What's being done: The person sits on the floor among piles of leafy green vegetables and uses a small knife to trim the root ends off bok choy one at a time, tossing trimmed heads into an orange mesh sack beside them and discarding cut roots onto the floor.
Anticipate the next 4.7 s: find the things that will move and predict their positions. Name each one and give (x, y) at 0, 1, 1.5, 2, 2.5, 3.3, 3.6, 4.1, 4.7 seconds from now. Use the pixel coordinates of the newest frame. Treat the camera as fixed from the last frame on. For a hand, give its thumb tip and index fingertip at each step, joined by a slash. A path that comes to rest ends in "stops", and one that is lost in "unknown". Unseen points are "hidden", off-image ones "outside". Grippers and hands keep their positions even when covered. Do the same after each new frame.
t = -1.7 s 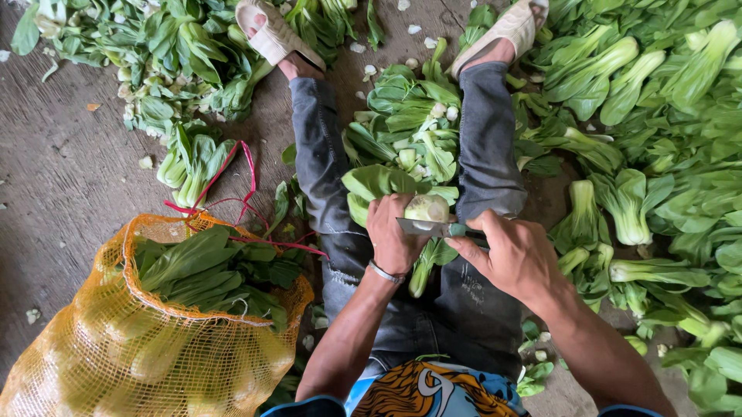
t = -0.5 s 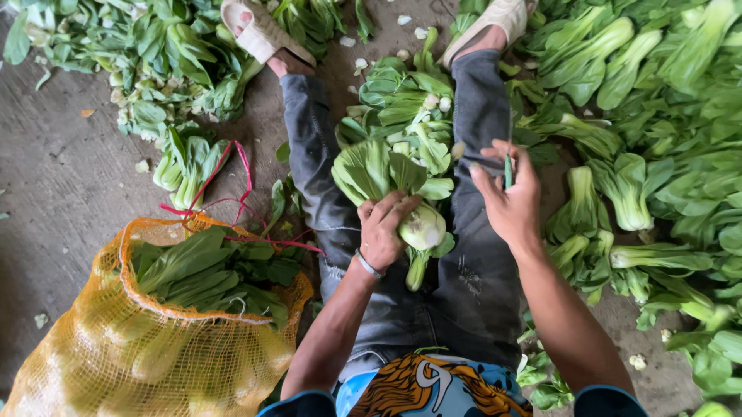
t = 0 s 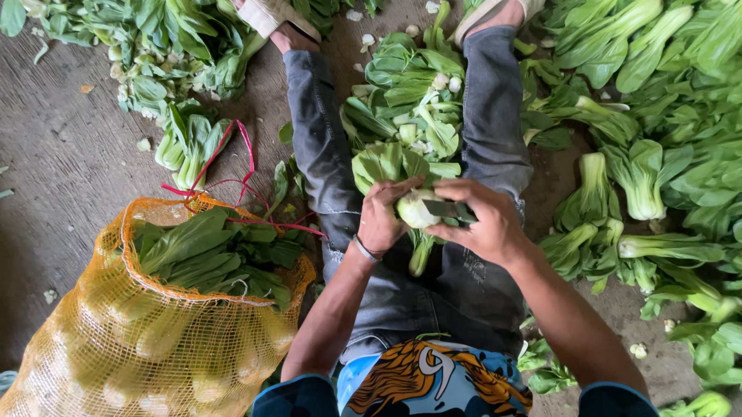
small knife with green handle: (450, 211) (418, 216) (424, 229) (472, 193) (456, 173) hidden hidden hidden (447, 231)
bok choy head: (408, 195) (406, 198) (411, 210) (405, 213) (397, 198) (421, 200) (459, 189) (449, 233) (426, 238)
left hand: (424, 210)/(414, 181) (423, 220)/(402, 181) (423, 232)/(409, 196) (423, 231)/(411, 192) (412, 192)/(402, 175) (410, 172)/(423, 164) (415, 167)/(419, 167) (426, 204)/(421, 203) (383, 186)/(363, 179)
right hand: (427, 229)/(438, 190) (428, 228)/(449, 205) (435, 238)/(460, 216) (467, 207)/(484, 199) (460, 167)/(441, 181) (608, 228)/(605, 224) (509, 201)/(504, 195) (459, 232)/(457, 226) (447, 258)/(445, 235)

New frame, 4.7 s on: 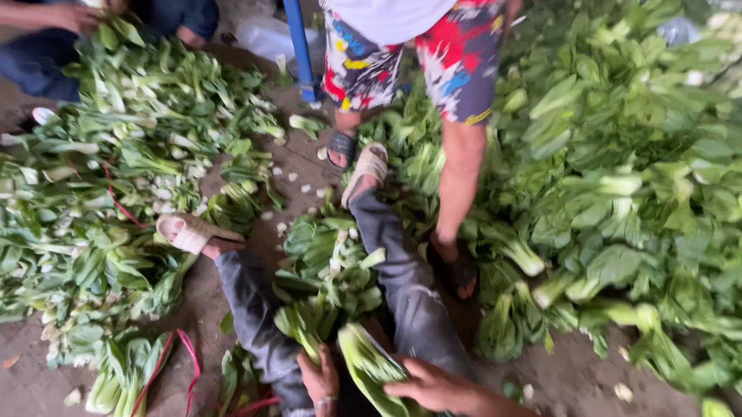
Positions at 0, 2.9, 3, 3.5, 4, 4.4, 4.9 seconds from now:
small bok choy head: (306, 330) hidden hidden hidden (367, 334) (372, 342) (323, 358)
left hand: (322, 341)/(305, 342) (354, 319)/(346, 315) unknown
right hand: (397, 381)/(390, 361) outside outside (485, 403)/(491, 400) (391, 347)/(408, 340) (392, 355)/(412, 340) (494, 391)/(513, 392)

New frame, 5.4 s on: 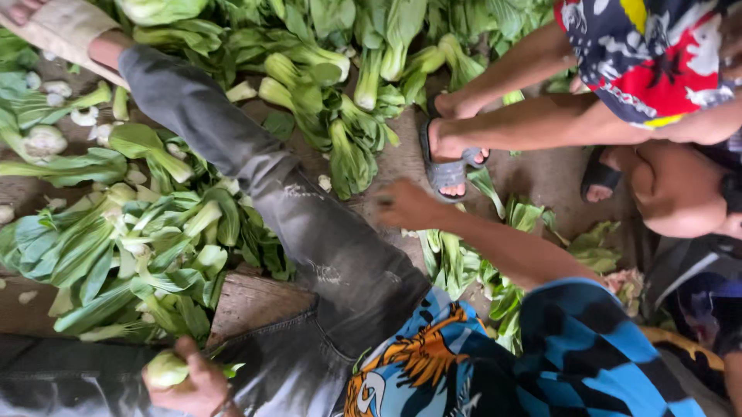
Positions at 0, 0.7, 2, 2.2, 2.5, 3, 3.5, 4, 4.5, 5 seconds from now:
small knife with green handle: hidden hidden (474, 167) (435, 184) (376, 211) (279, 256) (280, 238) (282, 243) (283, 249) (301, 241)
small bok choy head: (172, 371) (297, 314) hidden hidden hidden hidden hidden hidden hidden hidden
left hand: (191, 342)/(168, 358) (310, 303)/(272, 283) (467, 150)/(435, 104) (458, 149)/(438, 108) (304, 261)/(288, 246) outside outside outside outside outside
right hand: (382, 217)/(384, 210) (305, 333)/(295, 305) (473, 152)/(473, 173) (468, 154)/(464, 170) (360, 276)/(356, 264) (274, 271)/(282, 272) (276, 254)/(283, 252) (276, 258)/(285, 257) (276, 263)/(285, 263) (276, 241)/(284, 241)

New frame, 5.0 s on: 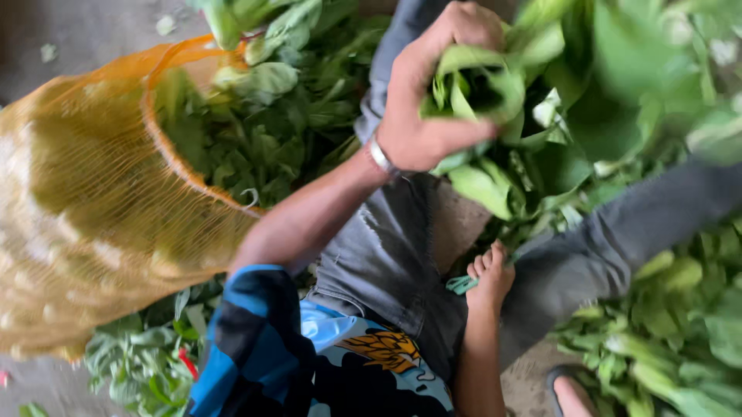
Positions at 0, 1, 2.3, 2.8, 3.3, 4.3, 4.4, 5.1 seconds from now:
small knife with green handle: (493, 269) (498, 267) (634, 359) (632, 358) outside (546, 324) (544, 326) (563, 337)
bunch of bok choy: (522, 104) (479, 139) stops
plump bok choy head: hidden hidden (616, 270) (583, 299) (508, 276) (530, 278) (530, 280) (516, 295)
long bok choy leaf: hidden hidden hidden (585, 310) (704, 248) (692, 267) stops
left hand: (485, 111)/(472, 60) (557, 103)/(557, 97) (573, 281)/(638, 248) (556, 322)/(608, 284) (501, 285)/(539, 263) (514, 313)/(549, 282) (512, 315)/(547, 287) (499, 321)/(537, 296)
right hand: (496, 243)/(495, 251) (487, 252)/(485, 256) (594, 341)/(620, 322) (573, 330)/(621, 316) (702, 274)/(739, 288) (550, 351)/(582, 353) (549, 353)/(581, 353) (562, 358)/(595, 355)

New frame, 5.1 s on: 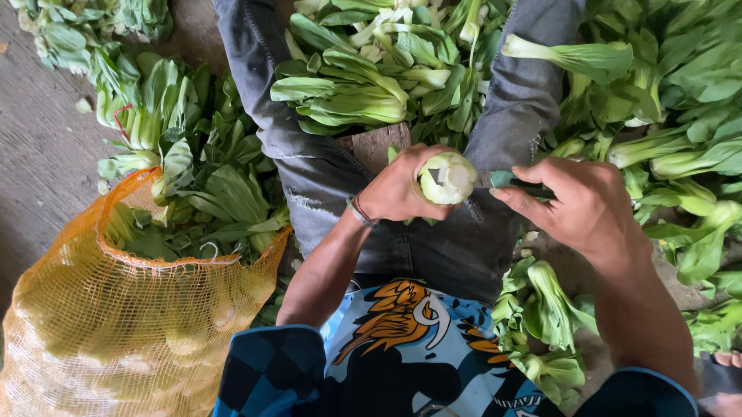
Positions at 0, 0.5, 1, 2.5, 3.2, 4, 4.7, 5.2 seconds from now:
small knife with green handle: (487, 180) (594, 88) (543, 137) (500, 147) (519, 149) (468, 197) hidden hidden
plump bok choy head: (445, 180) (459, 197) (486, 148) (461, 119) (455, 171) (452, 169) (433, 130) (451, 204)
left hand: (450, 210)/(460, 168) (458, 229)/(475, 183) (484, 179)/(478, 99) (473, 150)/(466, 97) (473, 180)/(459, 143) (469, 183)/(453, 147) (458, 148)/(456, 85) (428, 232)/(436, 179)
right hand: (496, 195)/(520, 173) (565, 98)/(586, 96) (490, 166)/(506, 131) (507, 155)/(523, 138) (517, 167)/(543, 157) (481, 201)/(510, 181) (534, 128)/(514, 126) (462, 200)/(483, 178)

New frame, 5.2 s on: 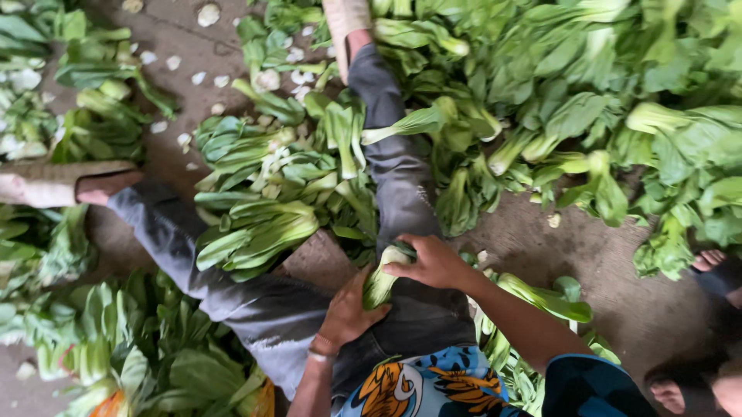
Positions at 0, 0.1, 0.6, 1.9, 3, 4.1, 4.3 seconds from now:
small knife with green handle: hidden hidden hidden (408, 205) (368, 249) (374, 217) (367, 226)
leafy bok choy head: hidden hidden hidden (276, 221) (324, 230) (337, 284) (341, 289)
left hand: (384, 309)/(365, 262) (372, 312)/(358, 273) (358, 293)/(350, 275) (307, 227)/(310, 202) (349, 247)/(313, 203) (320, 230)/(345, 228) (330, 244)/(354, 238)
right hand: (387, 270)/(398, 242) (398, 262)/(413, 232) (409, 265)/(407, 238) (393, 216)/(388, 205) (386, 258)/(395, 230) (379, 222)/(369, 212) (373, 232)/(372, 221)

